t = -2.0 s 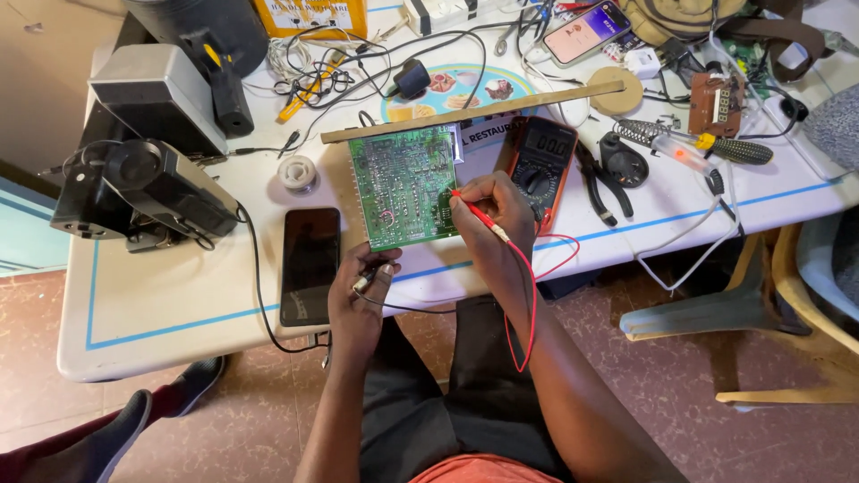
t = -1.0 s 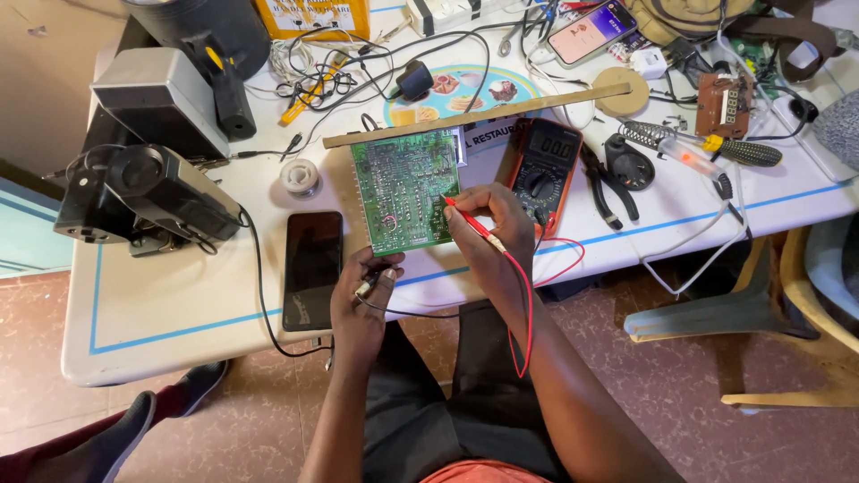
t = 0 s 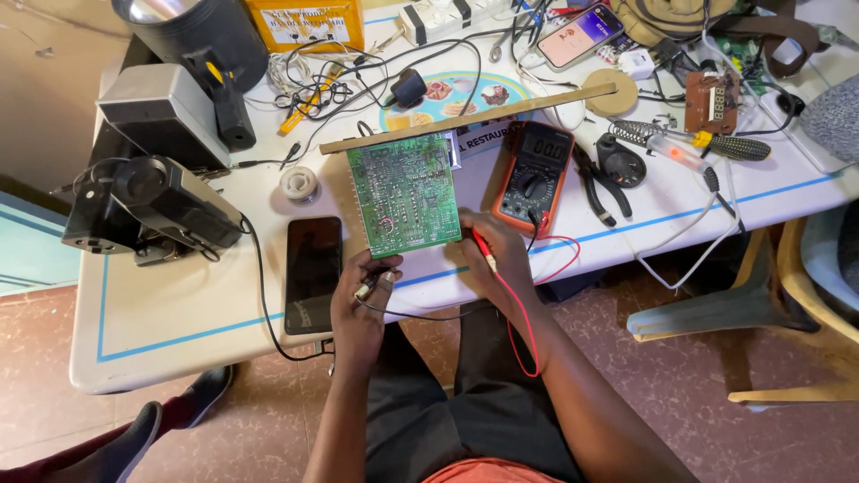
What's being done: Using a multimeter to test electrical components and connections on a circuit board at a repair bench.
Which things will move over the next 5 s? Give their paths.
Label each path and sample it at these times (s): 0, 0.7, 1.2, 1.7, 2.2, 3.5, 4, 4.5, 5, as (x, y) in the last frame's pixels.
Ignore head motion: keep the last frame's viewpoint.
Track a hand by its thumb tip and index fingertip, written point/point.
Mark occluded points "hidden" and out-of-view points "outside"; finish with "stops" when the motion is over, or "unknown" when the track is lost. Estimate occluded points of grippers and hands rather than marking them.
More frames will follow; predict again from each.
red multimeter probe: (483, 247) (476, 253) (477, 253) (483, 247) (515, 224) (473, 218) stops
black multimeter probe: (369, 282) (366, 286) (372, 284) (380, 287) (401, 254) (423, 236) stops
left hand: (388, 272)/(385, 251) (393, 279)/(382, 256) (389, 279)/(388, 275) (394, 278)/(411, 276) (416, 245)/(417, 229) (434, 220)/(432, 225) stops
right hand: (461, 238)/(453, 221) (458, 248)/(456, 229) (459, 250)/(459, 231) (462, 242)/(458, 230) (491, 205)/(489, 197) (450, 204)/(456, 198) (451, 205)/(458, 201) (453, 209)/(457, 205) (454, 202)/(460, 198)

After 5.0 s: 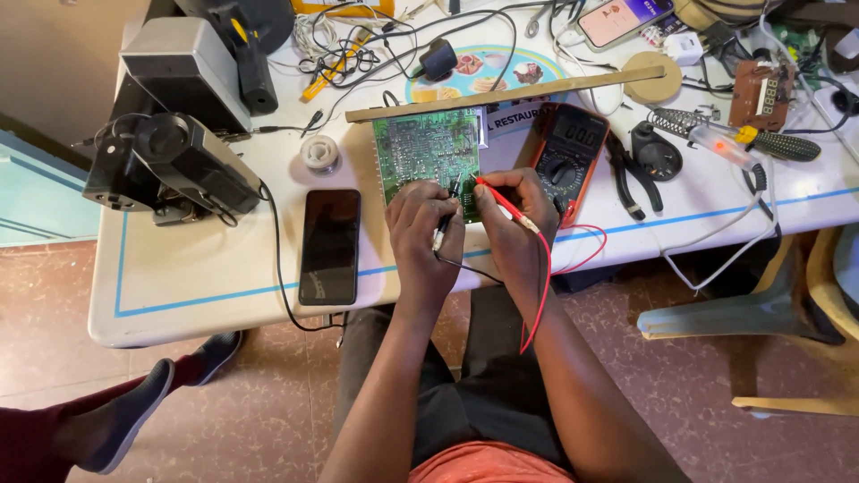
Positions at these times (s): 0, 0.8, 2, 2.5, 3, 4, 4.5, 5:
red multimeter probe: (503, 201) (503, 203) (504, 203) (504, 201) (507, 200) (494, 195) (524, 202) (522, 209)
black multimeter probe: (444, 220) (444, 220) (443, 215) (442, 216) (442, 218) (441, 218) (419, 222) (410, 215)
left hand: (459, 202)/(458, 208) (459, 204)/(458, 210) (454, 198)/(452, 206) (455, 197)/(454, 205) (455, 199)/(454, 207) (454, 203)/(455, 209) (432, 208)/(429, 206) (427, 203)/(423, 188)
right hand: (482, 185)/(488, 181) (480, 186)/(487, 181) (481, 185)/(488, 181) (483, 184)/(487, 180) (482, 184)/(486, 180) (461, 181)/(471, 173) (499, 176)/(490, 170) (494, 185)/(479, 188)

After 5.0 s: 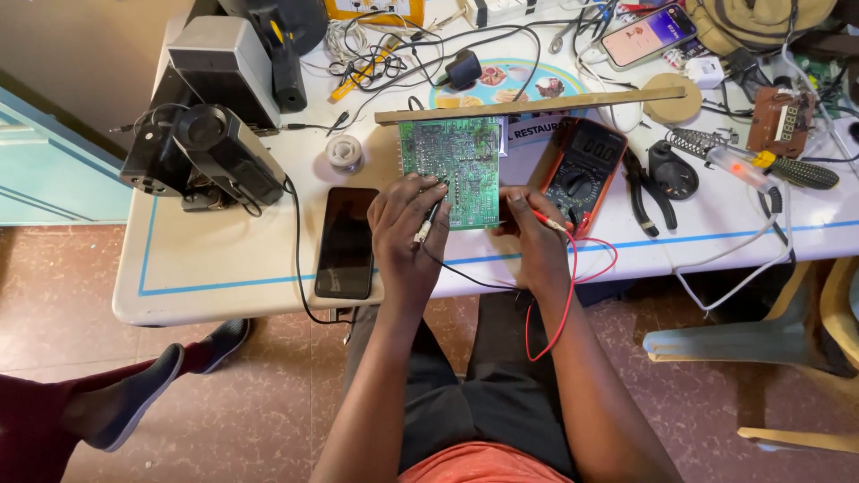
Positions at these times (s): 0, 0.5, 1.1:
black multimeter probe: (432, 213) (423, 203) (415, 210)
left hand: (449, 203)/(447, 188) (441, 191)/(439, 180) (431, 196)/(434, 183)
right hand: (514, 191)/(498, 194) (499, 202)/(493, 204) (498, 201)/(490, 208)

